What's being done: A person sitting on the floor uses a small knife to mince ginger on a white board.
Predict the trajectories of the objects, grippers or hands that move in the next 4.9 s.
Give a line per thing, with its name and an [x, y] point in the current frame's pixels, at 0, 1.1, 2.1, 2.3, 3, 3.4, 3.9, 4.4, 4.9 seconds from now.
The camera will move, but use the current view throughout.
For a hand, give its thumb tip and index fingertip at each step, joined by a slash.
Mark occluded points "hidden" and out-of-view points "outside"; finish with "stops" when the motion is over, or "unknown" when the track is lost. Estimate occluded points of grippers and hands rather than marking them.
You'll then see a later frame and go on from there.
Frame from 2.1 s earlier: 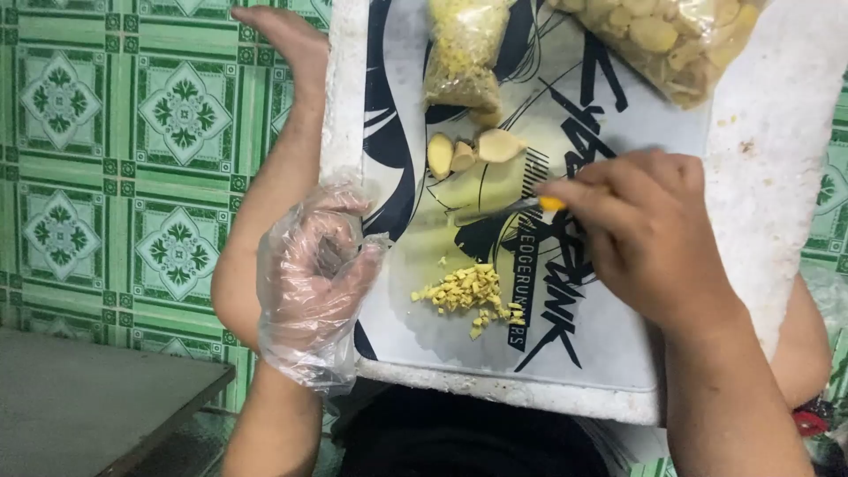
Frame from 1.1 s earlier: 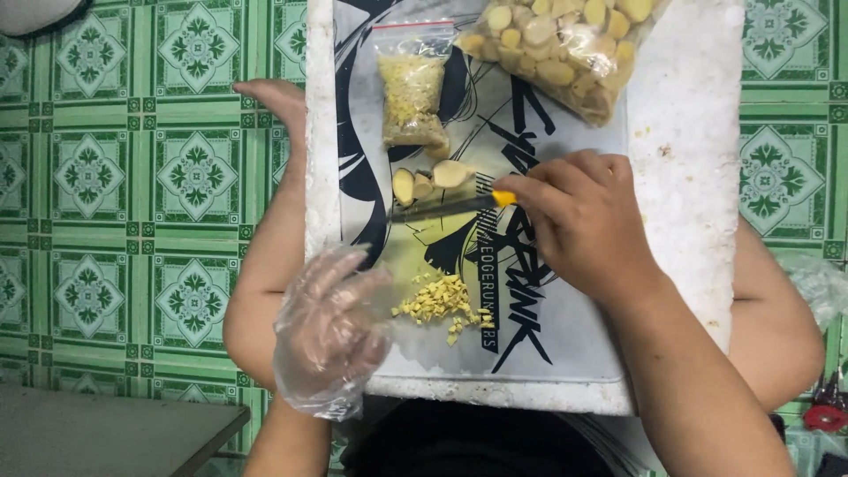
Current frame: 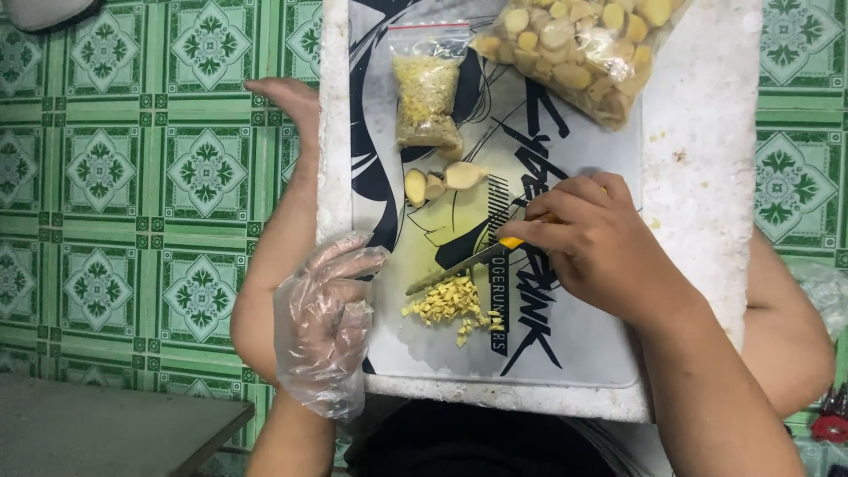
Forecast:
small knife with yellow handle: [504, 246] [516, 283] [468, 363] [494, 346] [563, 346] [557, 329] [523, 338] [517, 349] [520, 360]
left hand: [370, 306]/[368, 306] [367, 288]/[367, 279] [348, 317]/[343, 318] [349, 320]/[343, 312] [239, 91]/[300, 96] [242, 86]/[254, 82] stops
right hand: [545, 241]/[507, 233] [552, 280]/[516, 272] [494, 388]/[488, 349] [512, 373]/[508, 336] [578, 382]/[584, 340] [572, 370]/[577, 327] [549, 394]/[528, 336] [540, 392]/[523, 343] [533, 394]/[504, 338]

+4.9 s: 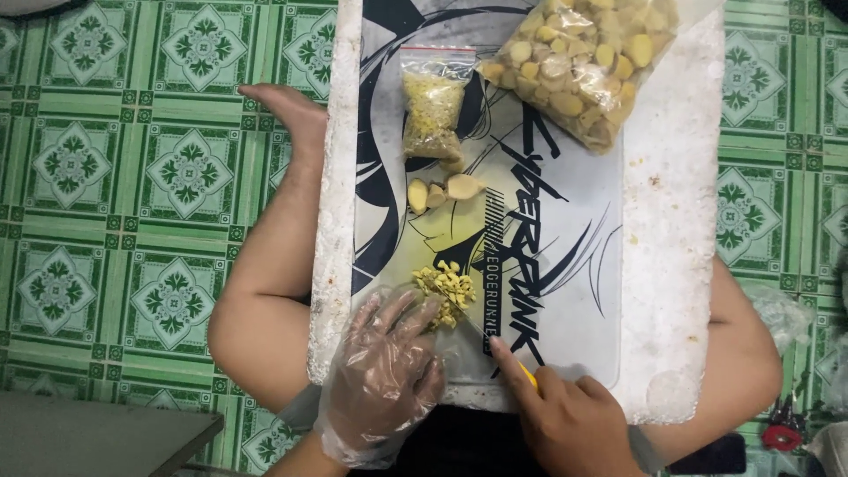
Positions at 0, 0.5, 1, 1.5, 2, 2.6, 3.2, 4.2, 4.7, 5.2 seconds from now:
small knife with yellow handle: [514, 360] [514, 358] [517, 363] [524, 350] [515, 359] [513, 382] [525, 364] [519, 355] [527, 376] [521, 361]
left hand: [244, 90]/[247, 88] [269, 82]/[246, 88] [245, 92]/[249, 85] [242, 93]/[250, 81] [243, 93]/[254, 83] [246, 93]/[252, 83] [246, 94]/[257, 81] [255, 90]/[251, 86] [244, 97]/[256, 83] [244, 92]/[255, 82]
right hand: [525, 394]/[500, 339] [524, 389]/[502, 339] [523, 392]/[503, 343] [529, 387]/[509, 330] [525, 384]/[504, 338] [524, 401]/[497, 359] [525, 379]/[504, 340] [539, 388]/[527, 341] [528, 396]/[509, 363] [545, 382]/[527, 345]

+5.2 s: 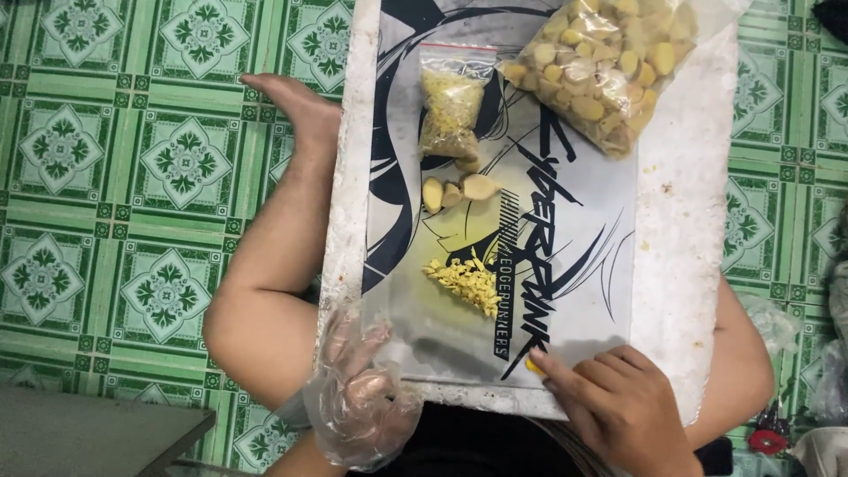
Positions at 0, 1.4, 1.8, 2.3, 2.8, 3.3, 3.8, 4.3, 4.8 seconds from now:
small knife with yellow handle: [529, 362] [550, 221] [536, 243] [511, 254] [541, 252] [560, 260] [558, 268] [549, 276] [550, 276]
pile of minced ginger: [466, 284] [469, 289] [477, 293] [481, 295] [488, 299] stops
left hand: [250, 81]/[259, 70] [256, 77]/[250, 77] [346, 168]/[412, 169] [435, 357]/[410, 340] [457, 350]/[440, 344] [460, 352]/[444, 341] [461, 350]/[446, 345] [470, 352]/[455, 352] [462, 356]/[452, 352]
right hand: [552, 383]/[536, 345] [577, 232]/[558, 205] [567, 244]/[539, 227] [549, 250]/[515, 237] [555, 255]/[547, 241] [572, 266]/[560, 249] [580, 273]/[560, 260] [580, 281]/[553, 270] [571, 276]/[553, 271]

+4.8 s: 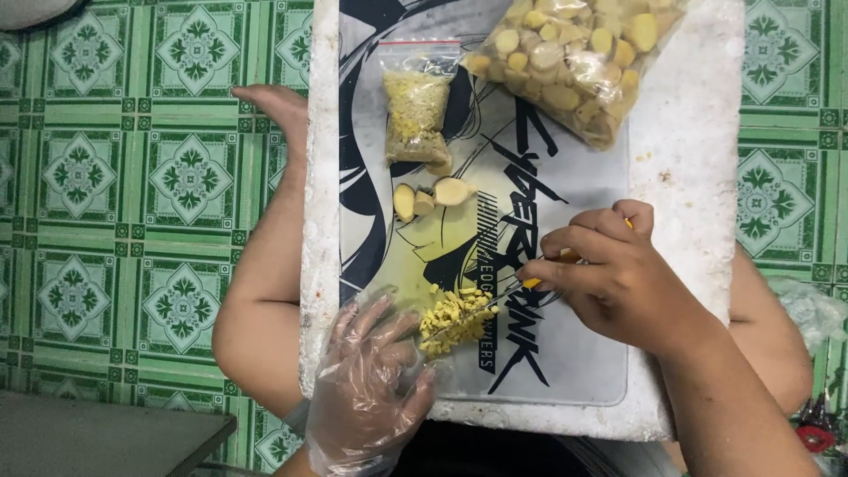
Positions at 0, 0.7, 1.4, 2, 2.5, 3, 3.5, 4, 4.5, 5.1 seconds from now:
small knife with yellow handle: [526, 284] [518, 288] [509, 299] [525, 297] [533, 296] [527, 280] [507, 244] [520, 271] [520, 281] [529, 255]
pile of minced ginger: [456, 318] [456, 318] [456, 318] [459, 312] [458, 301] [455, 298] [454, 299] [460, 312] stops
left hand: [429, 372]/[418, 368] [431, 371]/[418, 362] [445, 380]/[420, 362] [452, 393]/[421, 366] [458, 412]/[410, 374] [457, 406]/[415, 366] [431, 402]/[375, 378] [472, 404]/[442, 337] [474, 418]/[463, 366] [454, 420]/[424, 374]
right hand: [551, 282]/[528, 279] [546, 284]/[513, 281] [533, 301]/[499, 300] [538, 298]/[515, 300] [548, 301]/[524, 295] [545, 282]/[523, 270] [528, 248]/[505, 236] [542, 271]/[520, 255] [539, 276]/[526, 262] [548, 257]/[534, 239]

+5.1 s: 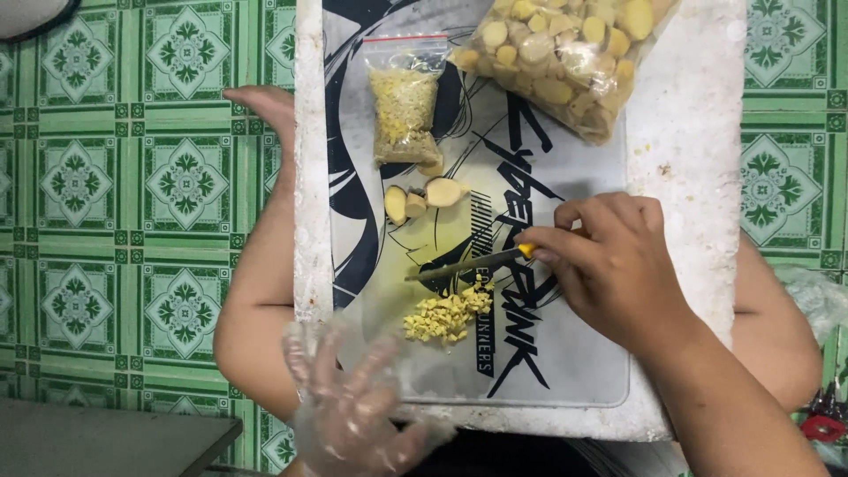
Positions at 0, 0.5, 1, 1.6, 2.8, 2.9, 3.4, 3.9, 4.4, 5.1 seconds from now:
small knife with yellow handle: [519, 252] [560, 239] [537, 236] [520, 269] [513, 284] [513, 284] [508, 280] [512, 284] [545, 295] [546, 328]
left hand: [445, 421]/[414, 375] [416, 386]/[388, 374] [418, 387]/[391, 377] [417, 389]/[389, 377] [416, 386]/[388, 371] [417, 386]/[399, 359] [420, 377]/[391, 359] [446, 374]/[433, 304] [445, 382]/[433, 311] [436, 380]/[411, 344]
right hand: [539, 253]/[524, 235] [579, 242]/[559, 226] [558, 240]/[543, 220] [540, 269]/[526, 255] [537, 293]/[496, 275] [542, 290]/[495, 277] [528, 288]/[490, 272] [537, 295]/[496, 275] [590, 308]/[527, 279] [577, 338]/[511, 307]

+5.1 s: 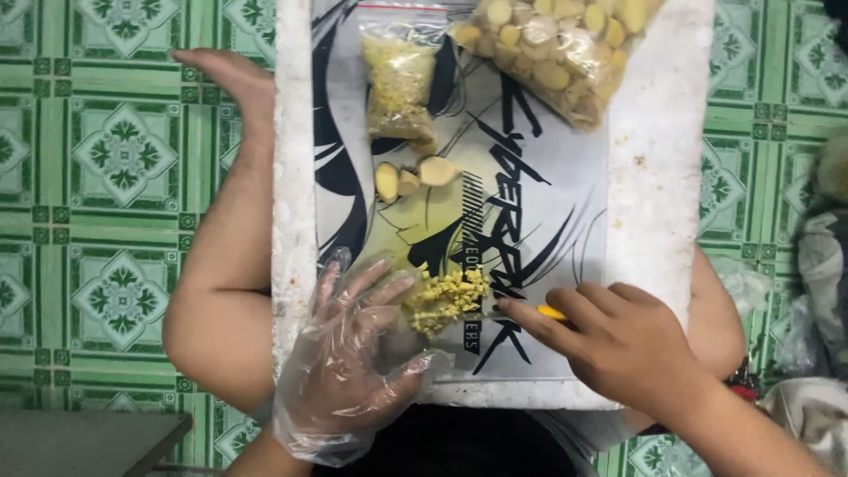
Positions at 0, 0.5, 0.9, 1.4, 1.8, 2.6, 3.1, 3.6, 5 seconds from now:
small knife with yellow handle: [535, 310] [557, 335] [551, 335] [562, 334] [568, 338] [580, 332] [573, 366] [572, 365] [542, 393]
left hand: [432, 364]/[406, 328] [394, 359]/[383, 345] [406, 382]/[410, 363] [411, 384]/[410, 371] [414, 383]/[410, 370] [434, 382]/[429, 357] [434, 386]/[425, 363] [432, 388]/[426, 366] [433, 386]/[419, 373]
right hand: [562, 320]/[504, 290] [562, 358]/[527, 308] [553, 364]/[533, 307] [562, 359]/[538, 302] [581, 363]/[542, 306] [576, 346]/[555, 299] [586, 403]/[544, 337] [587, 395]/[548, 332] [560, 422]/[518, 354]

